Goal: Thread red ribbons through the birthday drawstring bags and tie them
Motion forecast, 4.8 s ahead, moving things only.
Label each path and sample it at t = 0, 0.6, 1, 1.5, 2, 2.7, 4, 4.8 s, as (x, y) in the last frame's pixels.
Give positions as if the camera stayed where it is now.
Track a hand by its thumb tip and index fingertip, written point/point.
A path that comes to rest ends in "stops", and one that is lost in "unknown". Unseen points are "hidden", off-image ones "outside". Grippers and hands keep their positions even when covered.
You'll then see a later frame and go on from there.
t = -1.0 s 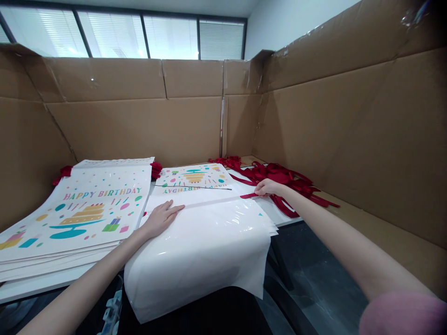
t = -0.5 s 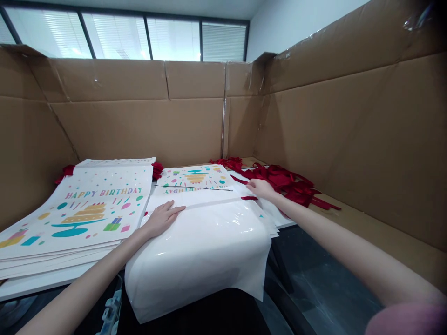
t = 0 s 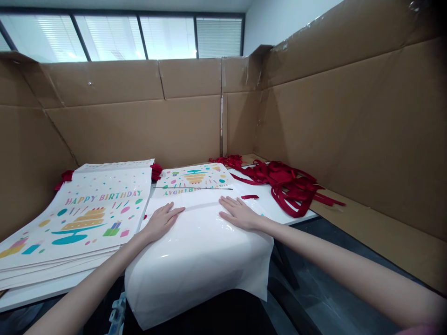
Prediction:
white plastic birthday drawstring bag: (201, 242) (198, 242) (202, 241) (203, 233) (209, 237) stops
red ribbon: hidden hidden hidden hidden (283, 177) (274, 172) (165, 173) (189, 174)
left hand: (176, 215)/(183, 208) (177, 213)/(181, 204) (178, 210)/(182, 204) (227, 177)/(225, 183) (281, 178)/(280, 179) (266, 171)/(261, 173) (162, 154)/(161, 158) (153, 176)/(149, 182)
right hand: (220, 213)/(219, 200) (232, 209)/(232, 197) (236, 206)/(236, 195) (250, 195)/(248, 187) (312, 182)/(309, 178) (296, 173)/(297, 177) (192, 156)/(188, 155) (261, 154)/(270, 160)

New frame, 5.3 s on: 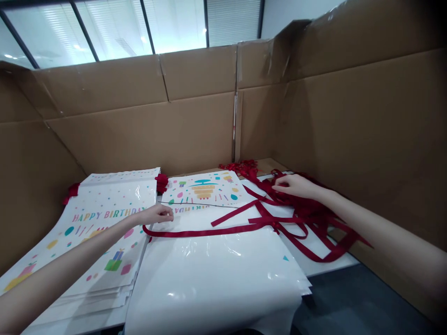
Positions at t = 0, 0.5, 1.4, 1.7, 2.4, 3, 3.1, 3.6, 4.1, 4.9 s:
red ribbon: (182, 234) (189, 207) (174, 178) (158, 203) (192, 204) (216, 195) (221, 194) (231, 223) (243, 219) (238, 211)
left hand: (175, 218)/(174, 220) (210, 195)/(206, 202) (152, 161)/(152, 169) (154, 168)/(152, 178) (191, 208)/(181, 213) (172, 209)/(167, 216) (167, 208)/(162, 215) (202, 212)/(199, 219) (198, 230)/(207, 217) (209, 217)/(213, 205)

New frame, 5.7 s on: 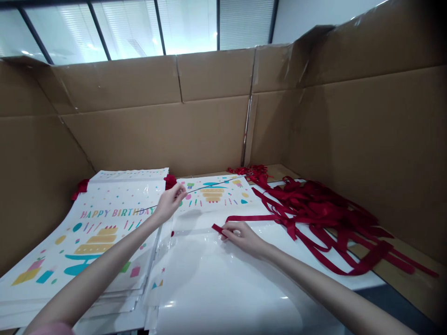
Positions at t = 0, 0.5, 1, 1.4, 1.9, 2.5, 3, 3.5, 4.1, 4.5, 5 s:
thin metal threading wire: (189, 192) (111, 240) (97, 250) (102, 254) (104, 271) hidden (61, 283) (64, 265) outside hidden outside
red ribbon: (251, 218) (254, 227) (242, 230) (246, 231) (217, 240) (212, 294) (224, 273) (213, 274) (237, 256) (190, 243) (192, 246)
left hand: (185, 193)/(185, 195) (106, 249)/(106, 250) (94, 260)/(95, 261) (100, 261)/(100, 267) (103, 270)/(104, 276) (134, 267)/(143, 260) (165, 226)/(167, 232) (165, 226)/(167, 231) (138, 247)/(141, 253) outside outside
right hand: (223, 228)/(222, 237) (188, 205)/(188, 209) (179, 208)/(178, 210) (181, 209)/(183, 209) (186, 217)/(188, 209) (153, 258)/(159, 266) (173, 229)/(182, 237) (168, 230)/(177, 238) (172, 211)/(158, 240) (228, 177)/(229, 186) (219, 144)/(222, 149)

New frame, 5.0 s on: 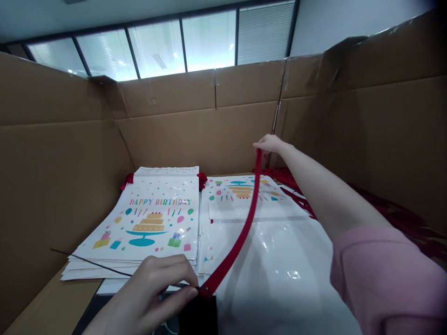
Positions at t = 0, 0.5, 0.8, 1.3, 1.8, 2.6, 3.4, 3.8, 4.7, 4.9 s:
white plastic birthday drawstring bag: (269, 251) (269, 251) (266, 242) stops
thin metal threading wire: (122, 273) (132, 228) (173, 210) (166, 201) (179, 197) (173, 197) (170, 197) (174, 196) (176, 198) (177, 199)
red ribbon: (248, 223) (206, 207) (203, 227) (203, 227) (205, 222) (203, 225) stops
left hand: (191, 286)/(193, 300) (198, 218)/(196, 227) (209, 216)/(206, 221) (209, 218)/(206, 222) (214, 215)/(211, 219) (211, 216)/(206, 220) (213, 216)/(207, 220) (217, 213)/(207, 219) (211, 219)/(207, 220) (210, 218)/(209, 220)
right hand: (256, 144)/(257, 149) (221, 183)/(221, 185) (211, 208)/(212, 212) (209, 213)/(207, 217) (213, 220)/(209, 220) stops

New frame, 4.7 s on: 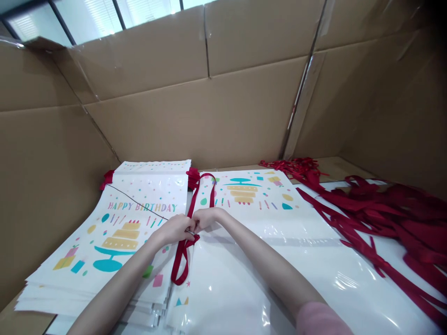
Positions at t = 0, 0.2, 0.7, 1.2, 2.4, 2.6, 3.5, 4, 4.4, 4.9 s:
thin metal threading wire: (148, 210) (148, 212) (154, 211) (152, 209) (145, 218) (142, 218) (148, 217) (150, 222) (150, 220) (166, 224)
red ribbon: (180, 251) (180, 251) (179, 253) (179, 255) (183, 239) (184, 239) (184, 241) (189, 221) (189, 221) (190, 216)
left hand: (194, 236)/(189, 237) (192, 237)/(190, 238) (199, 235)/(191, 237) (198, 233)/(195, 236) (180, 227)/(179, 232) (181, 229)/(179, 232) (190, 232)/(188, 233) (187, 228)/(184, 231) (180, 226)/(177, 230) (163, 223)/(162, 225)

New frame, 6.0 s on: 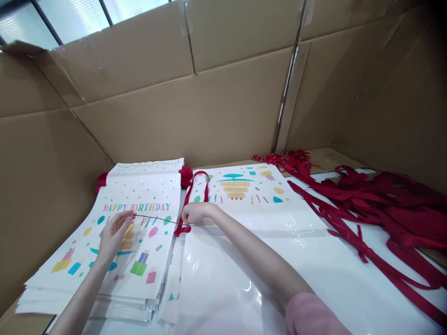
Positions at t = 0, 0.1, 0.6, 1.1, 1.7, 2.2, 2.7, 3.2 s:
white plastic birthday drawstring bag: (258, 263) (258, 263) (259, 265) (259, 264) (260, 264) (259, 263) (258, 263) (249, 274)
thin metal threading wire: (155, 218) (159, 220) (177, 227) hidden hidden hidden hidden hidden
red ribbon: (186, 203) (186, 201) (188, 195) (196, 184) (197, 183) (195, 190) (149, 227) (106, 233)
left hand: (133, 218)/(133, 213) (138, 221)/(139, 216) (169, 235)/(173, 229) (186, 244)/(189, 228) (199, 259)/(195, 228) (183, 230)/(182, 218) (132, 216)/(131, 215) (177, 230)/(181, 230)
right hand: (192, 222)/(190, 227) (192, 222)/(190, 228) (190, 224)/(189, 228) (190, 218)/(183, 225) (189, 217)/(183, 224) (189, 212)/(180, 212) (191, 213)/(179, 214) (180, 214)/(173, 212)

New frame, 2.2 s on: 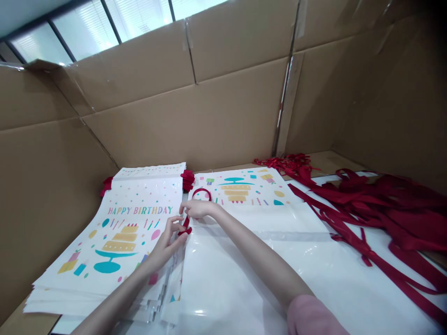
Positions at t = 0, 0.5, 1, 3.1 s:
white plastic birthday drawstring bag: (260, 266) (259, 266) (250, 277) hidden
red ribbon: (196, 193) (152, 229) (111, 234) hidden
left hand: (184, 231)/(183, 220) (135, 218)/(134, 217) (179, 231)/(183, 232) unknown
right hand: (191, 214)/(181, 214) (192, 216)/(181, 216) (182, 217)/(175, 215) unknown

